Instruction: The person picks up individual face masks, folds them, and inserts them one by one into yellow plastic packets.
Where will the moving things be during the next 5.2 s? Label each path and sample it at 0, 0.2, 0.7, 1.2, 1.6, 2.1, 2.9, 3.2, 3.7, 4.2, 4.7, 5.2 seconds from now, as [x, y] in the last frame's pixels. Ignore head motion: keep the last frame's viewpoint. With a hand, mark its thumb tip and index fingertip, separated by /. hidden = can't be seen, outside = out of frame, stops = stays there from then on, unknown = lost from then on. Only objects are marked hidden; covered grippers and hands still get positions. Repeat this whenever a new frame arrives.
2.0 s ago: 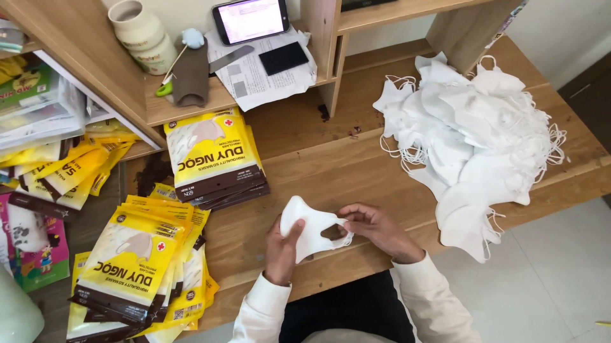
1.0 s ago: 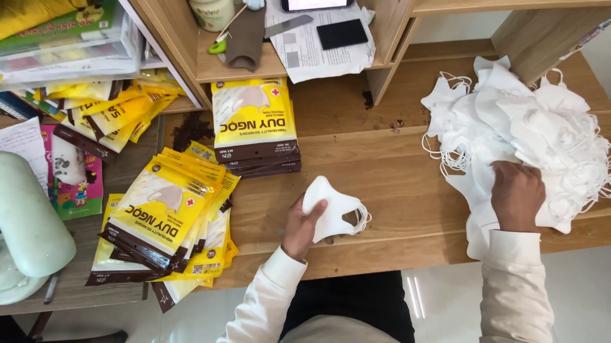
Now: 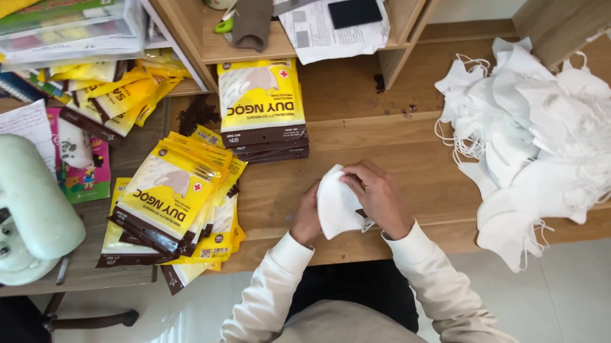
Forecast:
stack of white face masks: [340, 203] [341, 203] [343, 206] [344, 200] [338, 189] [336, 188] [342, 199] [341, 196] [331, 188] [350, 197] [370, 214] [347, 199]
left hand: [346, 203]/[341, 181] [347, 205]/[343, 181] [342, 204]/[341, 184] [342, 198]/[343, 191] [333, 185]/[333, 180] [339, 189]/[333, 184] [345, 197]/[338, 192] [338, 192]/[332, 189] [328, 183]/[323, 184] [346, 205]/[337, 194] [355, 219]/[358, 208] [341, 200]/[325, 181]
right hand: [340, 178]/[341, 171] [342, 177]/[342, 170] [343, 177]/[343, 164] [349, 176]/[349, 161] [360, 195]/[353, 168] [355, 197]/[361, 196] [348, 198]/[348, 200] [366, 205]/[362, 190] [393, 193]/[363, 183] [345, 201]/[328, 195] [354, 212]/[344, 199] [346, 211]/[344, 187]

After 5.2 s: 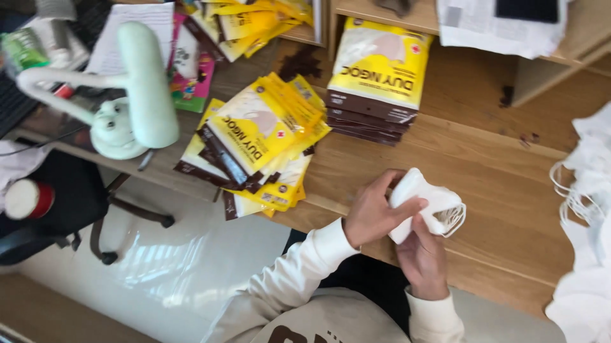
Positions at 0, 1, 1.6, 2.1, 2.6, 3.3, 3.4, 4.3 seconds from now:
stack of white face masks: [424, 203] [412, 205] [411, 202] [415, 201] [410, 205] [480, 229] [484, 232] [543, 263]
yellow plastic mask packet: [250, 131] [250, 131] [250, 131] [250, 131] [250, 131] [252, 132] [249, 135] [364, 232]
left hand: [423, 202]/[408, 176] [382, 192]/[374, 170] [395, 177]/[397, 177] [403, 179]/[405, 187] [391, 192]/[391, 194] [225, 166]/[240, 155] [222, 162]/[236, 155] [397, 212]/[387, 211]
right hand: [416, 214]/[420, 190] [410, 210]/[421, 193] [408, 211]/[417, 199] [401, 211]/[409, 198] [402, 210]/[408, 192] [478, 243]/[484, 221] [483, 243]/[488, 220] [548, 278]/[570, 255]

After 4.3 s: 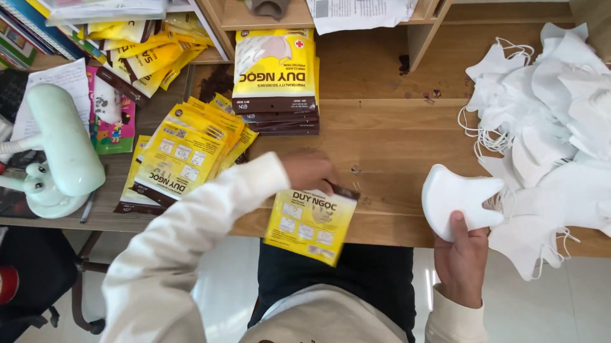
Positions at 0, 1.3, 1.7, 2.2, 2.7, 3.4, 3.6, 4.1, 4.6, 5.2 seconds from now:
stack of white face masks: [457, 200] [376, 184] [373, 190] [371, 192] [365, 188] [364, 193] [363, 194] [355, 199] stops
yellow plastic mask packet: [310, 222] [325, 198] [319, 199] [318, 190] [313, 188] [318, 175] [314, 176] [307, 176] [303, 173] [314, 163]
left hand: [332, 194]/[325, 196] [345, 196]/[348, 196] [336, 204]/[337, 205] [336, 198]/[348, 201] [334, 198]/[339, 200] [344, 195]/[359, 185] [351, 190]/[358, 178] [340, 183]/[351, 173] [347, 190]/[349, 185] [332, 196]/[313, 179]
right hand: [459, 212]/[479, 187] [380, 188]/[375, 186] [378, 193]/[376, 192] [371, 198]/[372, 198] [366, 195]/[371, 197] [362, 201]/[374, 214] [359, 203]/[371, 217] [348, 205]/[361, 220] [345, 208]/[353, 221] [345, 204]/[344, 194]

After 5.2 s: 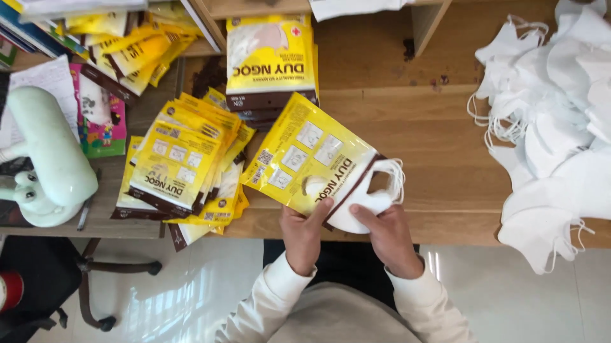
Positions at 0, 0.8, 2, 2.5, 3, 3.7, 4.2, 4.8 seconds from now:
stack of white face masks: [360, 199] [353, 193] [340, 192] hidden hidden hidden hidden hidden
yellow plastic mask packet: [313, 162] [314, 160] [331, 173] [333, 173] [345, 178] [345, 177] [360, 187] [355, 183]
left hand: [333, 196]/[313, 178] [336, 191]/[318, 177] [351, 205]/[333, 183] [352, 210]/[334, 185] [362, 218]/[347, 188] [357, 213]/[337, 185] [369, 229]/[351, 196] [368, 216]/[344, 189]
right hand: [347, 204]/[346, 193] [370, 187]/[356, 189] [356, 186]/[350, 184] [358, 192]/[354, 190] [355, 196]/[356, 189] [370, 206]/[382, 210] [403, 195]/[411, 205] [406, 196]/[407, 196]

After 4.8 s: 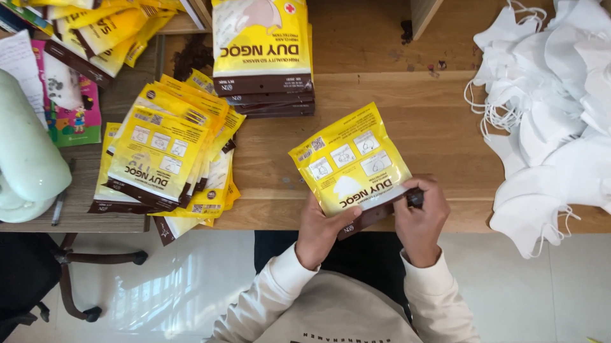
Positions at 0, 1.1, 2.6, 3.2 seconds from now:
yellow plastic mask packet: [354, 171] [351, 170] [346, 165] [306, 131]
left hand: [368, 206]/[343, 176] [362, 211]/[338, 181] [351, 210]/[333, 187] [232, 170]/[278, 131]
right hand: [405, 184]/[406, 184] [391, 190]/[385, 196] [358, 193]/[360, 178] [354, 161]/[345, 162]

